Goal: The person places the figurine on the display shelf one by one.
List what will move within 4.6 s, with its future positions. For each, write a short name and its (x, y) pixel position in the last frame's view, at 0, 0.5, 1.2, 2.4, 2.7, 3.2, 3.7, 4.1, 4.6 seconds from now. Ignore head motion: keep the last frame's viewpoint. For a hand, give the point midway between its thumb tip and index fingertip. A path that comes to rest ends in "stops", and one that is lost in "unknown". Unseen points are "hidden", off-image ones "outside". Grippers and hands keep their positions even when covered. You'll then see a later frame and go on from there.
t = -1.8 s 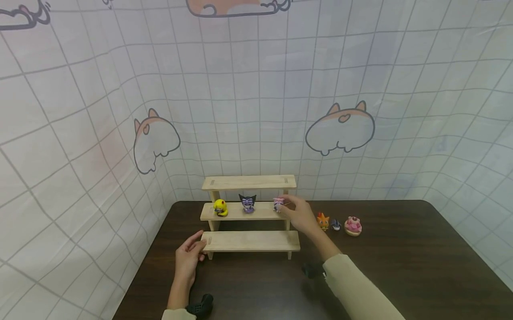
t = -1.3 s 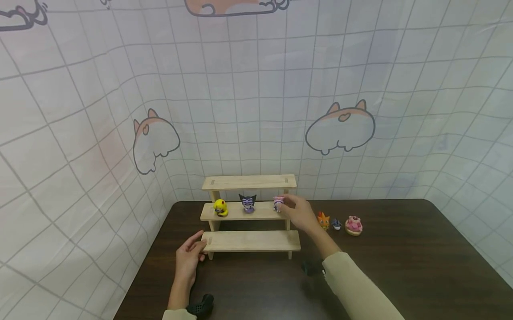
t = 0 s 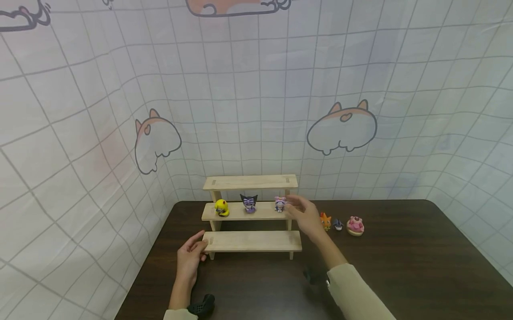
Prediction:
right hand: (285, 199) (304, 207) (344, 213) (354, 218) stops

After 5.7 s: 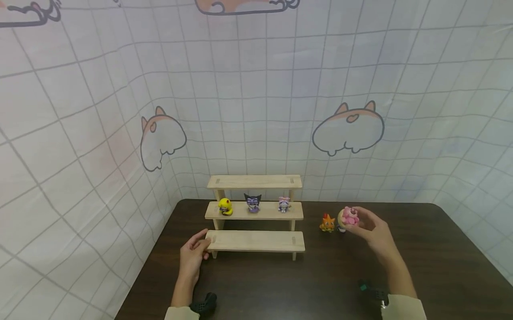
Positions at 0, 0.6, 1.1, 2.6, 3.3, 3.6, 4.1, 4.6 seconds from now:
pink bear figurine on a round base: (348, 218) (316, 221) (293, 230) (241, 241) (233, 235) (229, 235) stops
right hand: (345, 214) (313, 219) (291, 227) (239, 237) (232, 232) (230, 232) stops

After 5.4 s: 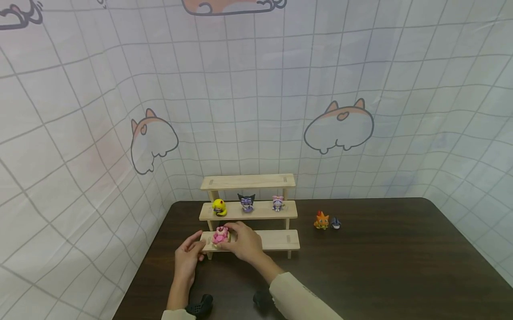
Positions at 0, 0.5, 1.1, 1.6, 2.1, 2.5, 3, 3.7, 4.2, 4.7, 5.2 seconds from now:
small blue shark figurine: (336, 223) (336, 223) (336, 223) (336, 223) (336, 223) (336, 223) (336, 223) (335, 223) (339, 218) (329, 205) (298, 211)
right hand: (222, 231) (230, 233) (255, 238) (278, 234) (310, 215) (334, 208) (333, 216) (329, 220) (334, 213) (324, 202) (295, 208)

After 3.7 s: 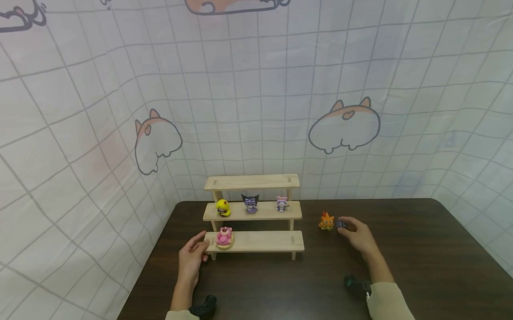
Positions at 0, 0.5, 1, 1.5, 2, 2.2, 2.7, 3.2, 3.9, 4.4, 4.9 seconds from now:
small blue shark figurine: (341, 224) (344, 219) (335, 206) (303, 212) (274, 232) (269, 236) (257, 240) (250, 236) stops
right hand: (334, 221) (339, 214) (329, 202) (299, 209) (269, 228) (265, 232) (253, 236) (246, 232) (246, 234) (247, 234) (264, 238)

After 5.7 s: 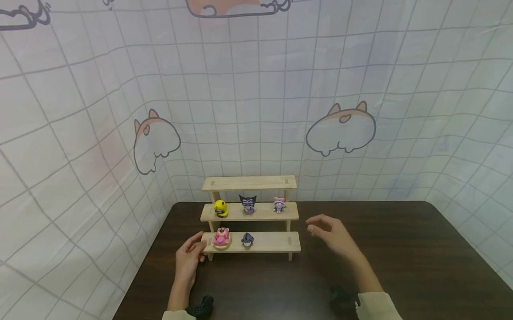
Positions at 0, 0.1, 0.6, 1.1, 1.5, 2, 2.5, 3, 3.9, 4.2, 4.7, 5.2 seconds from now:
orange spiky fox figurine: (323, 223) (323, 223) (323, 223) (322, 222) (322, 223) (322, 222) (324, 222) (324, 215) (304, 217) (291, 226) (282, 230) (280, 233)
right hand: (304, 223) (311, 218) (327, 215) (321, 220) (320, 220) (321, 219) (322, 218) (322, 210) (303, 213) (291, 221) (281, 226) (279, 229)

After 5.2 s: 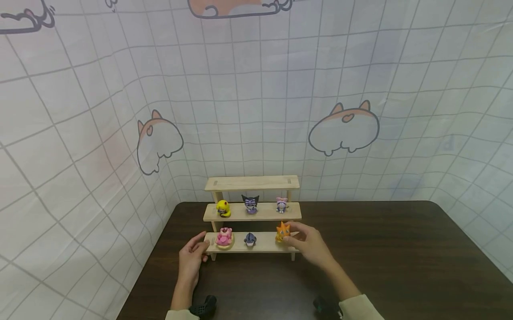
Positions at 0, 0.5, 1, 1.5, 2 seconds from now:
right hand: (281, 229) (282, 231) (281, 231) (288, 229) (313, 213)

